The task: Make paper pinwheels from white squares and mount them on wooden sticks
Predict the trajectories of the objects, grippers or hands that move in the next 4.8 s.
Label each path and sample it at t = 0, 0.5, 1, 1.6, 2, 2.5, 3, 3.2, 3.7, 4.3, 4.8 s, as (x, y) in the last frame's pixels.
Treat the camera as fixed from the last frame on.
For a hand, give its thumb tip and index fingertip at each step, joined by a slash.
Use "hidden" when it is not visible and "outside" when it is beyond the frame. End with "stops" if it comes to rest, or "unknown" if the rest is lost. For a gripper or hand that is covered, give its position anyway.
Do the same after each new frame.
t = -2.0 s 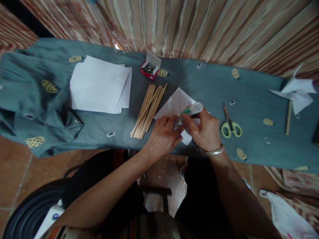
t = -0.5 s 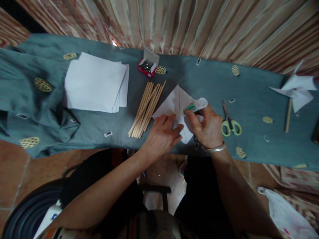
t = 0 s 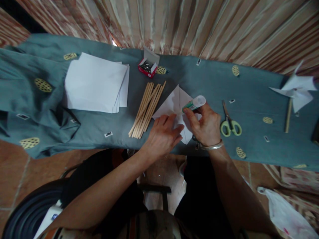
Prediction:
green and white glue stick: (194, 104) (195, 106) (214, 104) (207, 112) (202, 116) (197, 118) (183, 127) (174, 119) (123, 111) (120, 112) (120, 112)
white glue stick cap: hidden hidden hidden (175, 123) (176, 126) hidden hidden hidden hidden (104, 118) (104, 118)
left hand: (180, 137)/(182, 127) (180, 137)/(182, 127) (173, 129)/(180, 115) (176, 128)/(182, 106) (177, 130)/(188, 109) (173, 130)/(191, 111) (178, 133)/(184, 122) (166, 124)/(171, 114) (124, 118)/(120, 102) (171, 134)/(176, 126) (174, 130)/(175, 128)
right hand: (184, 109)/(188, 109) (188, 109)/(188, 107) (216, 102)/(211, 105) (211, 112)/(201, 112) (207, 116)/(198, 114) (198, 120)/(191, 119) (180, 131)/(177, 129) (178, 130)/(175, 123) (192, 133)/(184, 125) (192, 134)/(182, 125) (185, 131)/(182, 126)

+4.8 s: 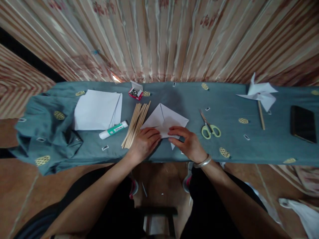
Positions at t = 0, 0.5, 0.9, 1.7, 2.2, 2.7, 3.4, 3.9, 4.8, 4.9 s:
white paper square with diagonal cuts: (165, 125) (164, 123) (164, 124) (164, 124) (164, 124) (164, 124) (164, 124) (164, 125) (172, 134) (172, 135)
left hand: (160, 139)/(162, 137) (159, 140)/(162, 136) (159, 141)/(164, 136) (159, 140)/(163, 136) (159, 140)/(163, 135) (159, 140)/(163, 135) (161, 139)/(163, 136) (161, 138)/(162, 136) (159, 140)/(166, 137) (165, 145)/(169, 140)
right hand: (170, 139)/(167, 135) (168, 132)/(167, 133) (166, 132)/(167, 133) (166, 132)/(167, 132) (167, 131)/(167, 132) (167, 130)/(162, 129) (168, 133)/(160, 128) (179, 123)/(176, 114) (189, 140)/(188, 134) (189, 142)/(188, 137)

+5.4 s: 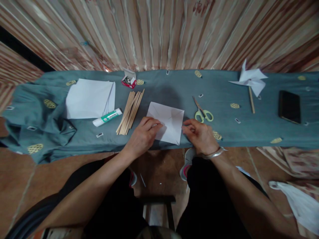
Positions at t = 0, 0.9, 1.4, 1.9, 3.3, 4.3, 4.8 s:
left hand: (157, 131)/(165, 128) (152, 121)/(156, 120) (155, 120)/(159, 116) (156, 119)/(160, 113) (160, 121)/(162, 121) (160, 124)/(161, 125) (159, 124)/(161, 125)
right hand: (183, 127)/(182, 126) (181, 124)/(179, 119) (178, 124)/(175, 120) (172, 127)/(168, 125) (170, 129)/(160, 122) (172, 126)/(160, 122) (180, 129)/(170, 121)

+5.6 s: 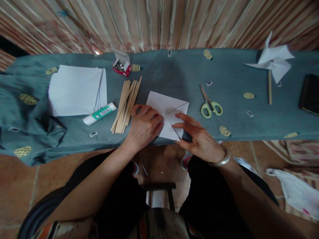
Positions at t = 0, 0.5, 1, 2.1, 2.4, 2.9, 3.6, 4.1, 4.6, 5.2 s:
left hand: (163, 122)/(163, 121) (163, 122)/(163, 121) (162, 123)/(164, 121) (166, 124)/(163, 120) (165, 124)/(163, 120) (165, 124)/(163, 120) (166, 124)/(164, 121) (155, 118)/(158, 115) stops
right hand: (178, 139)/(172, 129) (174, 132)/(171, 131) (171, 123)/(168, 121) (168, 121)/(168, 120) (167, 121)/(167, 121) (165, 121)/(165, 120) (167, 125)/(161, 119) (169, 124)/(160, 120) (169, 122)/(163, 117) (167, 117)/(162, 112)

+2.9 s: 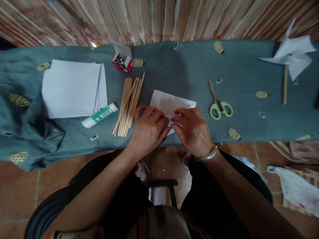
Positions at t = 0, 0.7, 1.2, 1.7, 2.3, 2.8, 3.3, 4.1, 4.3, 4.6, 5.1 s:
green and white glue stick: (102, 114) (102, 114) (102, 114) (102, 114) (102, 114) (102, 114) (102, 114) (124, 109) (167, 130) (206, 107) (189, 110)
white glue stick cap: (87, 123) (87, 123) (87, 123) (87, 123) (87, 123) (87, 123) (87, 123) (103, 126) (145, 142) (141, 127) hidden
white paper square with diagonal cuts: (172, 115) (172, 115) (171, 116) (171, 116) (169, 116) (168, 117) (166, 116) stops
left hand: (171, 127)/(169, 122) (172, 126)/(169, 123) (160, 120)/(164, 117) (162, 121)/(165, 118) (162, 120)/(165, 116) (159, 122)/(163, 117) (140, 113)/(146, 105) (114, 126)/(116, 117) (156, 144)/(160, 135) (150, 130)/(154, 120) (147, 123)/(156, 114)
right hand: (171, 124)/(170, 122) (173, 127)/(166, 120) (175, 127)/(165, 122) (176, 124)/(169, 119) (173, 120)/(168, 113) (174, 106)/(169, 100) (176, 110)/(170, 103) (164, 122)/(162, 110) (156, 140)/(154, 124) (201, 104)/(195, 108) (179, 111)/(181, 108)

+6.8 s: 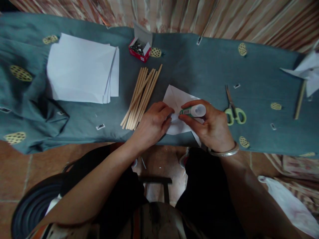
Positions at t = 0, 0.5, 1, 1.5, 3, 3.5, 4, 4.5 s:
green and white glue stick: (193, 112) (196, 109) (201, 106) (202, 107) (209, 100) (198, 93) (172, 99) (143, 97)
white paper square with diagonal cuts: (182, 114) (182, 113) (185, 114) (184, 113) (185, 115) (178, 119) stops
left hand: (170, 118)/(174, 117) (171, 117)/(174, 115) (170, 117)/(175, 114) (170, 116)/(175, 114) (175, 124)/(180, 123) (167, 120)/(177, 109) (152, 116)/(161, 95) (135, 108)/(139, 95)
right hand: (180, 117)/(182, 110) (181, 114)/(185, 109) (192, 106)/(193, 106) (195, 103)/(197, 104) (205, 91)/(201, 102) (205, 83)/(195, 91) (167, 100)/(169, 96) (190, 103)/(187, 98)

